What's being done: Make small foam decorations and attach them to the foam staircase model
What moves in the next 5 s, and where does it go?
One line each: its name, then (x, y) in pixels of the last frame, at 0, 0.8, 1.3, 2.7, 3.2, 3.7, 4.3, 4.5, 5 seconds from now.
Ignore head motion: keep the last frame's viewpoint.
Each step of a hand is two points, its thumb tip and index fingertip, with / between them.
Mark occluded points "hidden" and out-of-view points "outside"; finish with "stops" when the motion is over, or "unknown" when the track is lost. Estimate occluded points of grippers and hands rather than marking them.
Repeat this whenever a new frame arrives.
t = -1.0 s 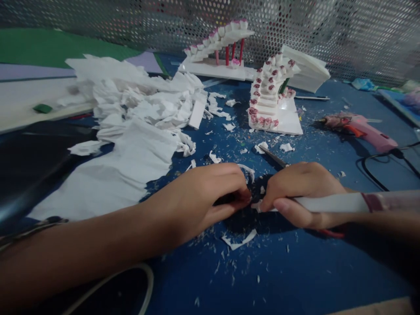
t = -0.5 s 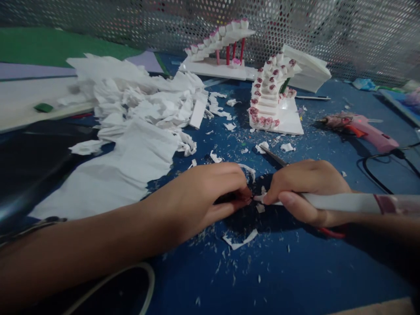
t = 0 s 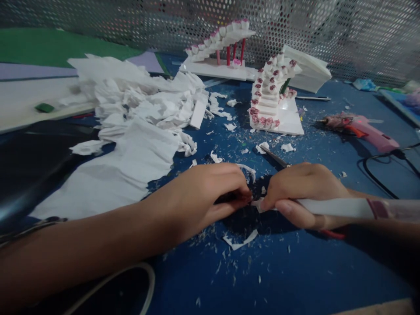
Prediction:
white marker with pink end: (348, 208) (353, 199) (348, 195) (359, 190) (346, 196) (355, 202) (352, 208) (356, 203) (352, 199)
left hand: (243, 199)/(244, 199) (242, 200)/(246, 204) (240, 199)/(249, 205) (240, 198)/(252, 205) (241, 200)/(249, 204) (242, 199)/(247, 204) stops
right hand: (273, 205)/(269, 218) (276, 194)/(275, 211) (275, 187)/(271, 205) (285, 188)/(278, 208) (277, 193)/(275, 212) (279, 196)/(276, 215) (277, 202)/(275, 216) (283, 196)/(282, 213) (278, 190)/(275, 208)

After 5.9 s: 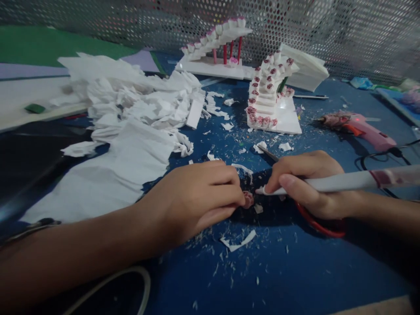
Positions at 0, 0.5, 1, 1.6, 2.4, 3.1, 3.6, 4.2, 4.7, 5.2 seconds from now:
white marker with pink end: (345, 182) (348, 168) (354, 144) (276, 182) (262, 181) stops
small pink and white decoration: (247, 199) (244, 198) (244, 183) (240, 216) (241, 208) (228, 169) (256, 188) (286, 114) (353, 103) hidden
left hand: (235, 198)/(242, 209) (245, 213)/(244, 199) (247, 186)/(246, 181) (239, 218)/(252, 217) (243, 213)/(253, 213) (229, 167)/(231, 170) (257, 194)/(264, 186) (289, 120)/(294, 119) (367, 114)/(366, 110) unknown
right hand: (275, 178)/(271, 198) (279, 161)/(272, 181) (303, 121)/(285, 140) (270, 165)/(250, 157) (318, 140)/(301, 145) (321, 173)/(318, 183) (386, 123)/(376, 122) (365, 125)/(359, 131) (357, 129)/(344, 102) (250, 95)/(248, 116)

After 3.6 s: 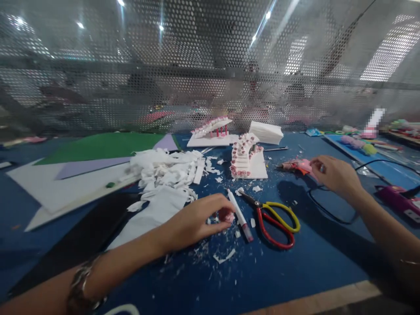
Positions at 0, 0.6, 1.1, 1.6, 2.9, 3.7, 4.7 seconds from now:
small pink and white decoration: (229, 218) (252, 170) (252, 180) (180, 163) (219, 186) (210, 160) (206, 162)
foam staircase model with pink flowers: (247, 157) (247, 157) (247, 157) (247, 157) (241, 160) (228, 161) (228, 161)
pink glue gun: (304, 167) (304, 167) (304, 167) (304, 167) (304, 167) (304, 167) (263, 155)
left hand: (229, 221)/(234, 216) (253, 173)/(257, 171) (255, 184)/(259, 180) (182, 169)/(180, 161) (222, 192)/(221, 187) (214, 162)/(212, 161) (209, 163)/(208, 163)
right hand: (311, 168)/(309, 166) (310, 166)/(310, 169) (282, 179)/(276, 164) (225, 170)/(226, 178) (245, 150)/(231, 141) (311, 163)/(322, 168) (264, 167)/(270, 156)

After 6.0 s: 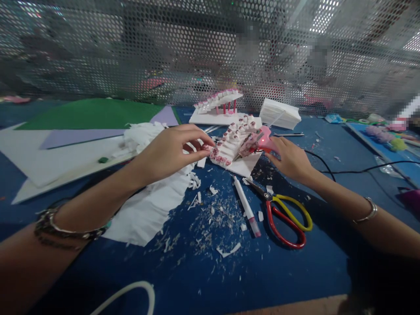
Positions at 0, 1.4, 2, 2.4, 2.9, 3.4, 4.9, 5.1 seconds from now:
small pink and white decoration: (209, 149) (228, 169) hidden hidden hidden hidden hidden hidden
pink glue gun: (262, 141) (328, 156) stops
left hand: (212, 150)/(214, 148) (227, 175)/(234, 153) (216, 166)/(220, 151) (217, 168)/(221, 154) (217, 168)/(221, 152) (218, 168)/(221, 154) (226, 223)/(220, 227) (206, 194)/(207, 191)
right hand: (267, 154)/(269, 141) (234, 177)/(229, 177) (237, 163)/(234, 163) (235, 163)/(233, 165) (235, 162)/(232, 164) (236, 163)/(234, 166) (253, 161)/(248, 160) (250, 162)/(248, 155)

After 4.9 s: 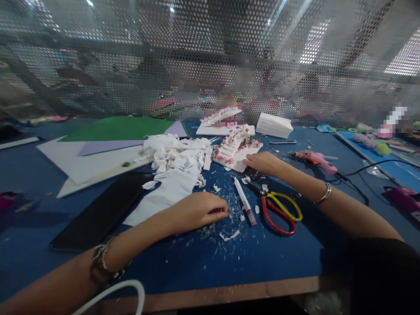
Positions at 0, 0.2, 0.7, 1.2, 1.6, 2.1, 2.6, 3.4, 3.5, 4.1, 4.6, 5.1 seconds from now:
white tissue sheet: (164, 194) (164, 194) (164, 207) (195, 191) (213, 180) (207, 230) (209, 217) (221, 212) (222, 211) (223, 201) (235, 207) (223, 194)
left hand: (227, 213)/(222, 218) (210, 188)/(212, 188) (194, 183)/(191, 183) (209, 163)/(208, 164) (197, 142)/(198, 146) (175, 240)/(193, 243) (187, 222)/(178, 235) (213, 217)/(217, 203) (218, 216)/(218, 199) (217, 210)/(216, 202) (228, 211)/(225, 222) (222, 196)/(217, 208)
right hand: (251, 165)/(247, 164) (249, 166)/(247, 160) (263, 149)/(267, 152) (247, 160)/(250, 161) (231, 180)/(234, 185) (231, 233)/(234, 232) (233, 212)/(242, 214) (235, 207)/(233, 202) (235, 207)/(235, 204) (241, 199)/(234, 192) (241, 194)/(241, 197) (278, 212)/(281, 204)

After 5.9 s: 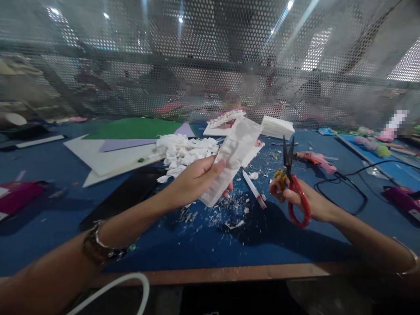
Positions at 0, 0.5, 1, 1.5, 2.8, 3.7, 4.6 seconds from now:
white tissue sheet: (231, 160) (252, 151) (250, 157) (247, 159) (241, 165) (218, 188) (225, 192)
red and yellow scissors: (290, 182) (271, 195) (272, 190) (272, 187) (268, 184) (278, 182) (272, 207)
left hand: (229, 162)/(229, 175) (248, 159)/(245, 179) (246, 164)/(242, 183) (244, 164)/(240, 180) (246, 171)/(240, 187) (225, 173)/(229, 176) (230, 181)/(230, 190)
right hand: (279, 191)/(276, 196) (254, 216)/(263, 197) (256, 201)/(268, 193) (261, 196)/(270, 196) (254, 191)/(270, 199) (267, 185)/(282, 197) (264, 223)/(281, 217)

